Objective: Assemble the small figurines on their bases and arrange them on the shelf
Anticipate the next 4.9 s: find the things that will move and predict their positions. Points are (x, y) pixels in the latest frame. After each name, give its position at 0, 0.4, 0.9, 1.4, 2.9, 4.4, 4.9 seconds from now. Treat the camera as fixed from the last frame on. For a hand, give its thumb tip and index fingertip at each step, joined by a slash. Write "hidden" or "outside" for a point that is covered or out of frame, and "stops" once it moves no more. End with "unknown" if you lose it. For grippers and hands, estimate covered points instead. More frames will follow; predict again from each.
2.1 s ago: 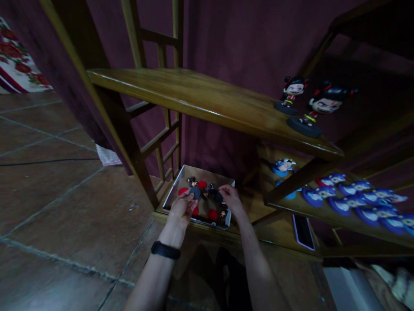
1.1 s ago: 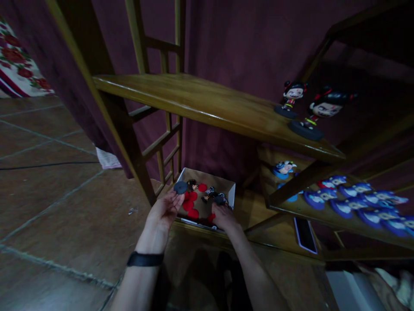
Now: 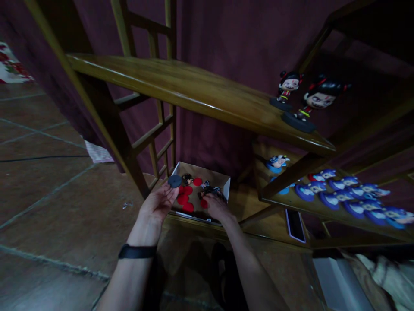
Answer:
dark round figurine base: (175, 181) (172, 181) (173, 181) (173, 181) (195, 189) (196, 195) (195, 197)
small black-haired figurine: (213, 194) (213, 194) (209, 195) (216, 191) (208, 184) (205, 187) (204, 190)
left hand: (171, 187)/(171, 180) (169, 188)/(168, 180) (170, 188)/(169, 180) (170, 187)/(170, 181) (192, 193)/(191, 187) (197, 191)/(193, 192) (198, 192)/(193, 194)
right hand: (209, 204)/(200, 194) (222, 193)/(216, 189) (218, 196)/(212, 193) (219, 188)/(215, 187) (206, 189)/(210, 176) (203, 192)/(204, 180) (201, 195)/(201, 184)

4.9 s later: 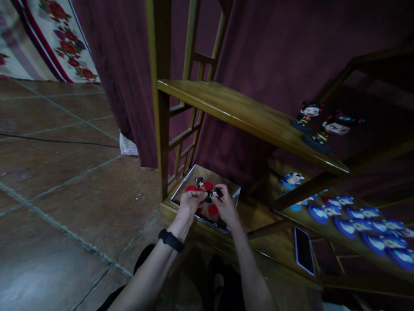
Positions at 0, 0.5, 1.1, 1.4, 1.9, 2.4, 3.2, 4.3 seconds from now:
dark round figurine base: (208, 198) (207, 200) (208, 198) (207, 198) (207, 199) (207, 198) (207, 197) (205, 190)
small black-haired figurine: (217, 194) (214, 195) (211, 191) (209, 189) (209, 189) (208, 187) (207, 188) (215, 189)
left hand: (211, 194)/(206, 195) (208, 195)/(206, 196) (206, 196)/(205, 193) (209, 195)/(207, 192) (209, 194)/(205, 193) (208, 193)/(206, 192) (208, 194)/(207, 191) (209, 191)/(211, 183)
right hand: (214, 198)/(214, 188) (213, 200)/(212, 188) (212, 196)/(213, 194) (210, 195)/(211, 195) (209, 195)/(209, 196) (210, 194)/(209, 194) (211, 195)/(210, 196) (213, 194)/(215, 184)

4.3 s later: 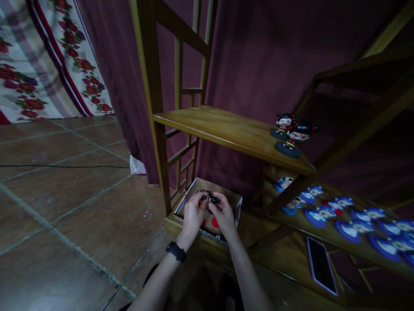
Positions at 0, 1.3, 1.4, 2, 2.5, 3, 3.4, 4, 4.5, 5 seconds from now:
dark round figurine base: (204, 200) (212, 201) (213, 200) (214, 201) (211, 201) (211, 203) (210, 204) (210, 203) (209, 201) (209, 222)
small black-haired figurine: (213, 200) (210, 195) (210, 194) (211, 195) (214, 194) (213, 196) (213, 198) (207, 195) (205, 194) (210, 213)
left hand: (208, 201)/(209, 194) (208, 204)/(208, 198) (209, 205)/(209, 197) (215, 207)/(213, 196) (216, 208)/(211, 194) (215, 210)/(212, 197) (217, 210)/(215, 201) (214, 207)/(214, 198) (212, 207)/(210, 196) (213, 229)/(212, 215)
right hand: (212, 204)/(214, 194) (212, 204)/(214, 196) (213, 204)/(215, 195) (215, 205)/(216, 194) (218, 203)/(217, 195) (215, 202)/(215, 196) (215, 203)/(216, 199) (216, 203)/(215, 195) (216, 203)/(214, 196) (217, 222)/(216, 214)

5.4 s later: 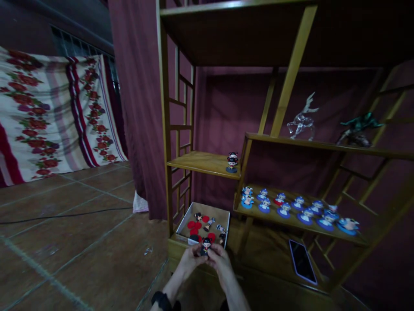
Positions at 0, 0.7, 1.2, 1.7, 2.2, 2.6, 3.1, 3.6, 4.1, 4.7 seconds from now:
dark round figurine base: (204, 252) (200, 271) (200, 275) (201, 278) (199, 277) (202, 270) (201, 268) stops
small black-haired figurine: (206, 245) (199, 261) (199, 264) (202, 265) (201, 265) (202, 258) stops
left hand: (209, 258)/(210, 248) (201, 270)/(201, 262) (199, 269)/(198, 265) (199, 270)/(198, 266) (201, 272)/(199, 266) (201, 269)/(200, 260) (199, 270)/(199, 261) (198, 270)/(198, 260) (196, 270)/(195, 260) (195, 266)/(197, 257)
right hand: (209, 249)/(209, 247) (203, 268)/(204, 263) (204, 270)/(205, 263) (202, 271)/(203, 267) (202, 273)/(204, 269) (205, 269)/(206, 262) (204, 272)/(206, 260) (203, 275)/(205, 262) (201, 272)/(203, 259) (196, 272)/(198, 260)

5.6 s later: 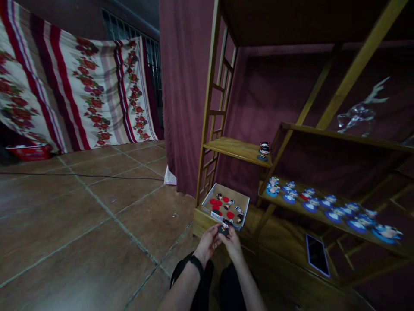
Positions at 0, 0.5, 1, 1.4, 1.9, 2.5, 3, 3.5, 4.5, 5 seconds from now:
dark round figurine base: (224, 232) (229, 229) (225, 231) (225, 232) (222, 233) (215, 192) (222, 139) (219, 140) stops
small black-haired figurine: (225, 225) (231, 224) (226, 225) (226, 225) (223, 227) (216, 185) (223, 132) (220, 134) stops
left hand: (218, 227)/(219, 225) (221, 234)/(221, 225) (222, 230)/(221, 229) (222, 228)/(221, 229) (219, 229)/(217, 229) (207, 219)/(210, 221) stops
right hand: (220, 235)/(222, 226) (225, 232)/(227, 226) (222, 236)/(224, 225) (222, 234)/(224, 225) (219, 236)/(220, 225) (210, 195)/(213, 188) (216, 140)/(220, 136) (216, 141)/(218, 139) (216, 143)/(219, 143) (215, 142)/(219, 142)

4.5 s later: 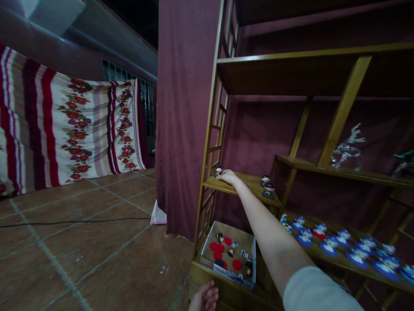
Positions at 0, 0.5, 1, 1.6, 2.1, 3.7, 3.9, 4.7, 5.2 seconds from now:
left hand: (211, 284)/(213, 284) (211, 285)/(213, 285) (211, 285)/(213, 286) (212, 287)/(213, 289) (213, 289)/(213, 289) (214, 290)/(214, 290) (214, 289)/(214, 289) (215, 291)/(214, 289) (212, 297)/(211, 290)

